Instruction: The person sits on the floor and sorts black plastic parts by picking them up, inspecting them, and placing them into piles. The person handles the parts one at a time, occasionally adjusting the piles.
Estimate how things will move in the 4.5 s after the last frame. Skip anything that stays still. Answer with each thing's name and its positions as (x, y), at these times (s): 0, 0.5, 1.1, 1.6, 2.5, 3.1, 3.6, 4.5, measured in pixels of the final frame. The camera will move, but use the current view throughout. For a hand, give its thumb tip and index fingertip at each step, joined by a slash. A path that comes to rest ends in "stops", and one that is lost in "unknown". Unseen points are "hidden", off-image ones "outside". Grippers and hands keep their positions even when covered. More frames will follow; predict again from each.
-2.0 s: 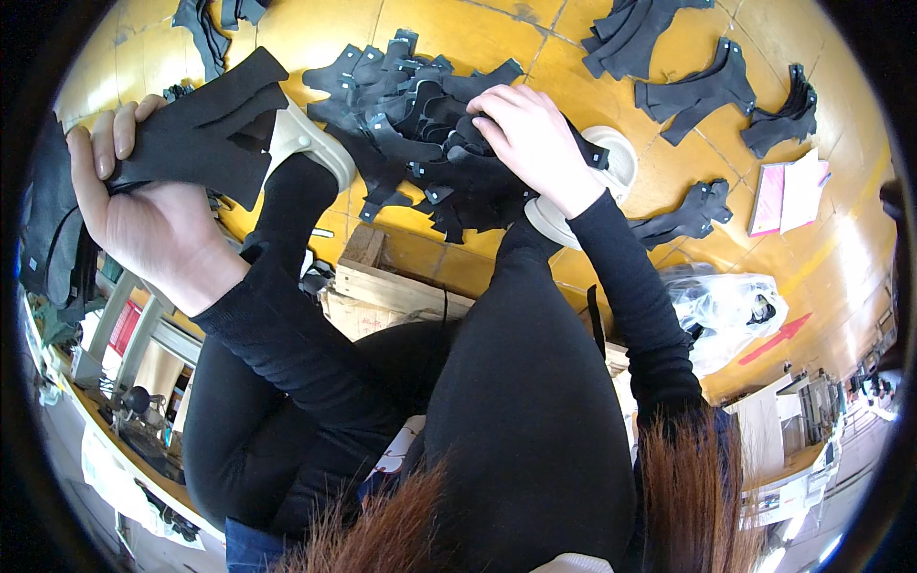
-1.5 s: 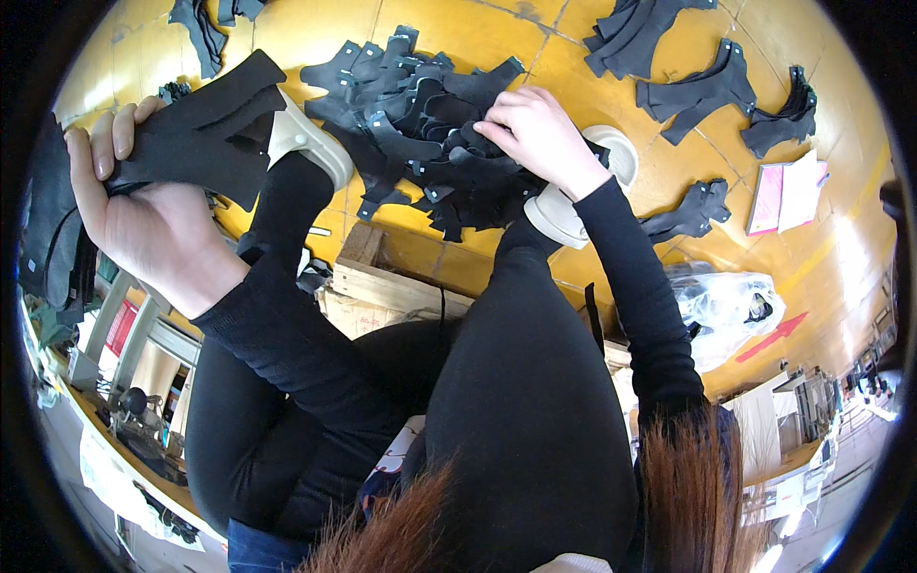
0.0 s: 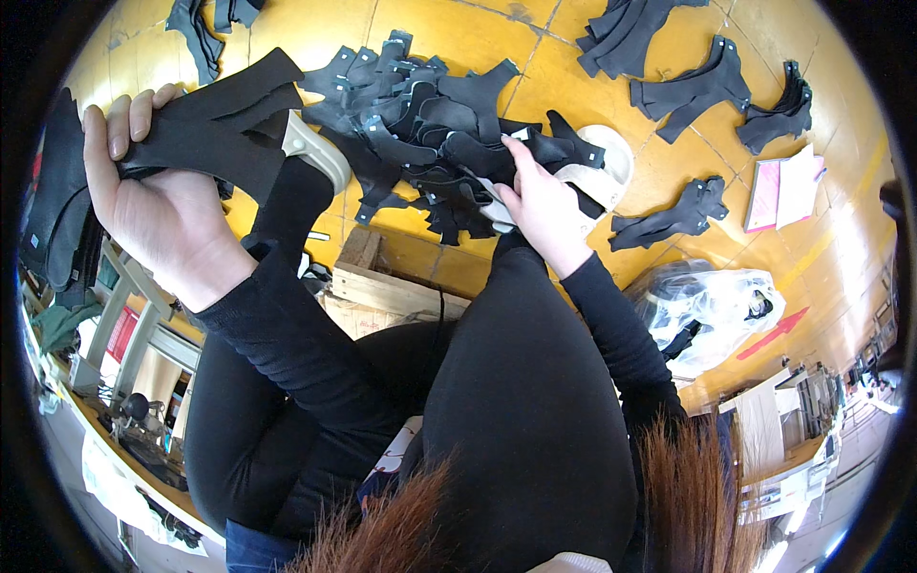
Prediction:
stack of black Y-shaped pieces: (172, 139) (173, 140) (175, 138) (177, 135) (178, 135) (178, 135) (194, 116) (464, 72)
left hand: (95, 123)/(99, 140) (100, 124)/(101, 132) (103, 120)/(106, 127) (107, 116)/(110, 115) (111, 113)/(110, 108) (118, 109)/(118, 128) (83, 134)/(132, 81) (528, 98)/(519, 90)
right hand: (502, 189)/(509, 144) (503, 210)/(506, 204) (497, 198)/(496, 158) (495, 202)/(498, 165) (496, 210)/(487, 190) (496, 206)/(486, 191) (495, 193)/(485, 174) (457, 188)/(507, 72)

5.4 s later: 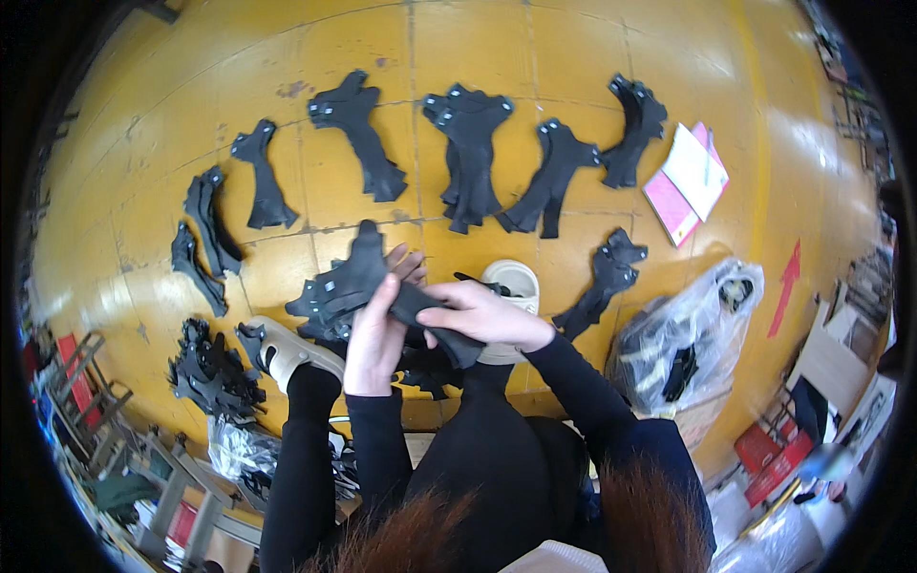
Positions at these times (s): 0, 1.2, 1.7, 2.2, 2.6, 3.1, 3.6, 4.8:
stack of black Y-shaped pieces: (390, 294) (366, 298) (428, 234) (692, 201) (681, 213) (675, 227) stops
left hand: (388, 272)/(403, 256) (343, 260)/(375, 263) (347, 253)/(372, 234) (366, 265)/(378, 247) (365, 265)/(372, 250) (351, 262)/(350, 227) (320, 451)/(316, 454) (416, 377)/(418, 371)
right hand: (421, 316)/(412, 316) (401, 339)/(393, 328) (446, 289)/(446, 268) (682, 223)/(689, 206) (671, 236)/(685, 229) (549, 254)/(553, 227) (494, 288)/(483, 283) (463, 336)/(462, 327)

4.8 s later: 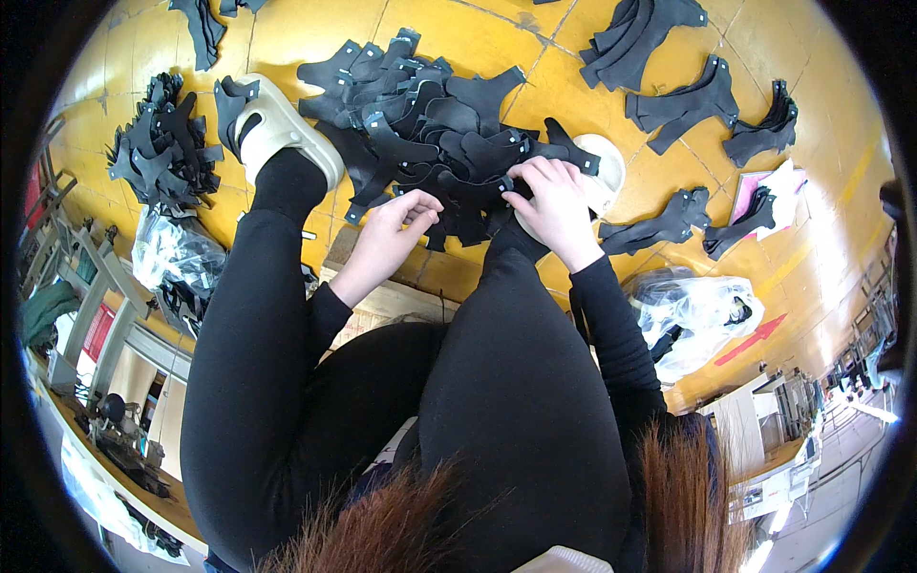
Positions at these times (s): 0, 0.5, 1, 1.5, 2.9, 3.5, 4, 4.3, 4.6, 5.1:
black Y-shaped piece with sticker: (470, 189) (467, 221) (455, 188) (455, 188) (455, 188) (455, 188) (418, 182) (392, 149) (349, 130) (361, 146)
left hand: (434, 216)/(436, 210) (436, 232)/(436, 218) (419, 209)/(417, 169) (334, 262)/(332, 258) (312, 193)/(295, 185) (298, 185)/(282, 181) (345, 222)/(365, 149) (357, 164)/(350, 152) (315, 153)/(313, 125) (320, 164)/(326, 133)
right hand: (511, 193)/(519, 182) (495, 220)/(499, 215) (538, 136)/(534, 130) (556, 149)/(547, 141) (539, 166)/(547, 167) (538, 166)/(545, 166) (459, 201)/(457, 197) (431, 122)/(426, 104) (557, 62)/(557, 45) (377, 176)/(386, 174)

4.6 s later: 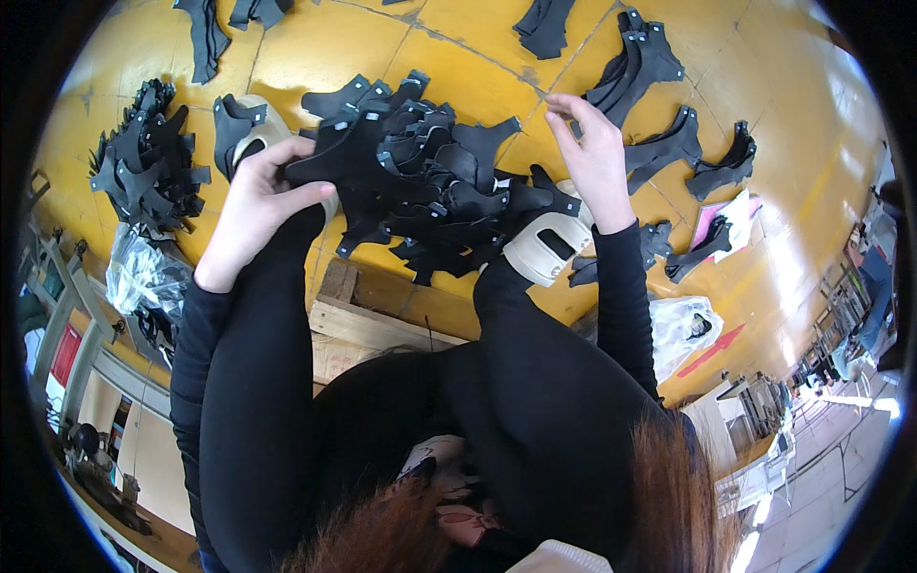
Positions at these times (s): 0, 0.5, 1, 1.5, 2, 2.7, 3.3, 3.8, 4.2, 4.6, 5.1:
black Y-shaped piece with sticker: (351, 165) (363, 182) (377, 208) (369, 204) (369, 203) (395, 210) (355, 111) (373, 130) (457, 166) (477, 172) (476, 179)
black piece with grey back: hidden hidden hidden hidden hidden hidden (480, 202) (452, 228) (463, 236) (455, 269) (488, 280)
left hand: (331, 190)/(329, 161) (339, 202)/(342, 170) (344, 219)/(348, 202) (332, 192)/(339, 183) (332, 186)/(335, 185) (348, 260)/(398, 194) (367, 123)/(386, 139) (384, 184)/(404, 157) (451, 189)/(460, 194) (470, 187)/(485, 184) (457, 210)/(474, 186)
right hand: (555, 117)/(555, 100) (392, 217)/(398, 215) (420, 201)/(419, 201) (422, 203)/(418, 193) (422, 205)/(413, 191) (427, 183)/(418, 171) (511, 203)/(505, 191) (499, 260)/(491, 261) (487, 238)/(482, 230) (488, 278)/(478, 271) (546, 299)/(542, 296)

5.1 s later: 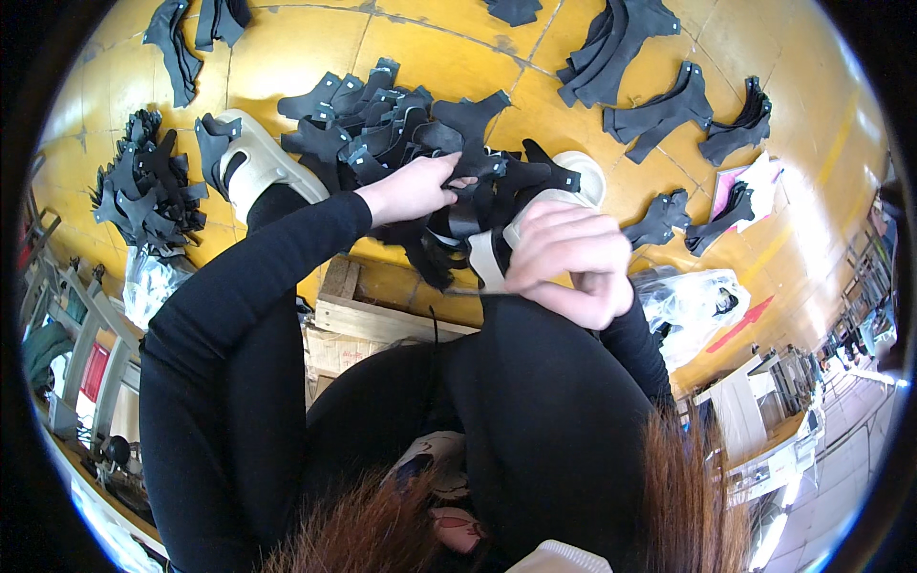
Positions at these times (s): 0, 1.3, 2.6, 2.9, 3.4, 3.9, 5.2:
black Y-shaped piece with sticker: (473, 160) (385, 110) (447, 122) (450, 123) (460, 151) (457, 143) (451, 139)
black piece with grey back: (484, 266) (460, 237) (460, 237) (460, 237) (460, 237) (460, 237) (455, 248)
left hand: (451, 195)/(468, 168) (422, 141)/(417, 151) (442, 162)/(455, 155) (446, 161)/(458, 152) (464, 177)/(458, 158) (450, 177)/(440, 166) (443, 188)/(452, 174)
right hand: (533, 287)/(525, 284) (565, 179)/(570, 167) (499, 212)/(490, 195) (498, 217)/(484, 195) (498, 208)/(487, 185) (499, 205)/(494, 180) (499, 220)/(496, 215)

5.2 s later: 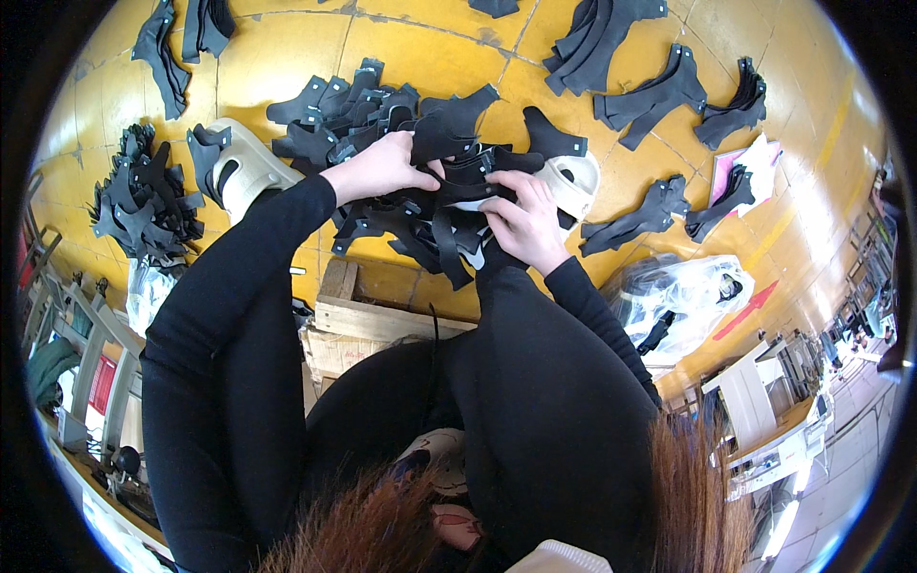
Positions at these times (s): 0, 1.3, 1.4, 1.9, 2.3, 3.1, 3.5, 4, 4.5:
black Y-shaped piece with sticker: (441, 135) (416, 200) (377, 167) (155, 275) (215, 254) (181, 218) (176, 224) (189, 204) (189, 206)
black Y-shaped piece: (461, 189) (436, 221) (391, 194) (135, 241) (128, 249) hidden hidden hidden hidden
left hand: (435, 184)/(445, 170) (396, 235)/(401, 221) (372, 221)/(372, 201) (111, 309)/(97, 269) (150, 258)/(154, 240) (114, 208)/(131, 215) (154, 196)/(179, 219) (185, 173)/(201, 201) (187, 172)/(201, 201)
right hand: (494, 214)/(491, 209) (450, 177)/(447, 163) (458, 175)/(454, 162) (457, 131)/(451, 120) (398, 142)/(395, 130) (364, 78)/(365, 71) (407, 70)/(399, 66) (453, 102)/(446, 102) (428, 144)/(424, 99)

